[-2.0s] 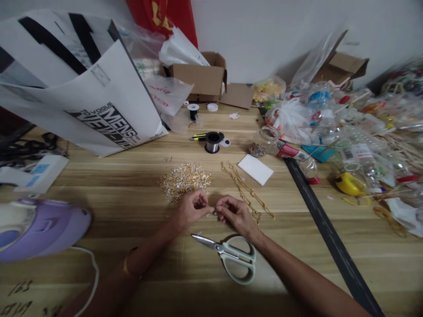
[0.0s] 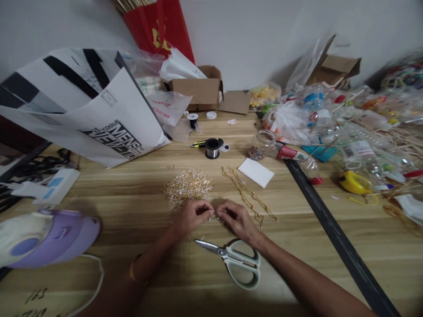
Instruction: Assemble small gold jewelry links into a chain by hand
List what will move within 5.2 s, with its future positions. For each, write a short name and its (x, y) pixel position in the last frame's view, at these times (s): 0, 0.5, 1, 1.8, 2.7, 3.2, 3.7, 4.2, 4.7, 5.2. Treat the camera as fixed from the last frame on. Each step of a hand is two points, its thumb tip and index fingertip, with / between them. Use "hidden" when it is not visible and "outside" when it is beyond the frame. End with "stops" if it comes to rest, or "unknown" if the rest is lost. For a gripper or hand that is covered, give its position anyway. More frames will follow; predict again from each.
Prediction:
short gold link chain: (213, 217) (212, 219) (208, 220) (196, 225) (191, 224) (188, 222) (187, 222) (192, 221) (197, 221) (198, 221)
left hand: (213, 212)/(212, 216) (206, 218)/(207, 221) (200, 223)/(196, 228) (177, 215)/(177, 220) (160, 217)/(165, 219) (154, 215)/(159, 215) (166, 204)/(166, 208) (183, 201)/(183, 206) (192, 207)/(189, 213) (196, 212)/(194, 217)

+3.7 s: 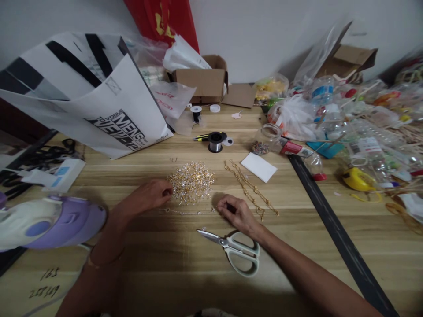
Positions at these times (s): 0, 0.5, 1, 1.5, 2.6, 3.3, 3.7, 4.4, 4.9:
short gold link chain: (190, 212) (194, 212) (199, 212) (201, 212) (212, 209) stops
left hand: (170, 195)/(169, 198) (186, 192)/(186, 198) (194, 198)/(192, 204) (199, 204)/(197, 208) (211, 207)/(212, 211) (213, 207)/(213, 209) (213, 207)/(213, 211) (204, 223)/(200, 231) (206, 226)/(202, 232)

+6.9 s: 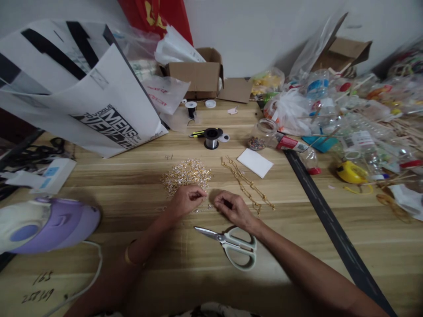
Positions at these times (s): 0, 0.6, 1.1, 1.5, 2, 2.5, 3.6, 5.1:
left hand: (203, 198)/(207, 197) (204, 197)/(206, 200) (207, 199)/(208, 200) (207, 198)/(208, 200) (208, 201)/(209, 203) (208, 201)/(209, 202) (211, 204)/(210, 207) (211, 204)/(209, 207)

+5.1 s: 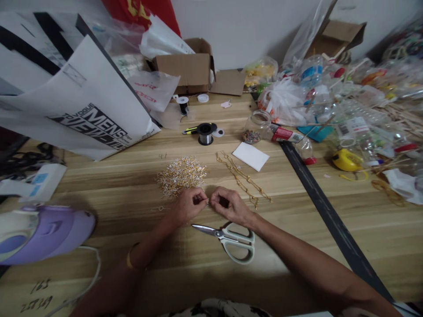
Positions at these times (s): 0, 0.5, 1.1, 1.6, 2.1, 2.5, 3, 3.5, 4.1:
right hand: (213, 203)/(213, 206) (213, 202)/(214, 205) (212, 201)/(213, 203) stops

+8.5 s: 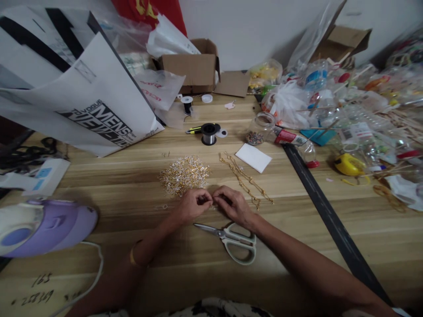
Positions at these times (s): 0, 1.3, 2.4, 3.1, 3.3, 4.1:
left hand: (211, 203)/(211, 204) (210, 200)/(211, 204) (210, 200)/(212, 202) (212, 200)/(212, 203) (211, 199)/(209, 202) (209, 196)/(205, 198)

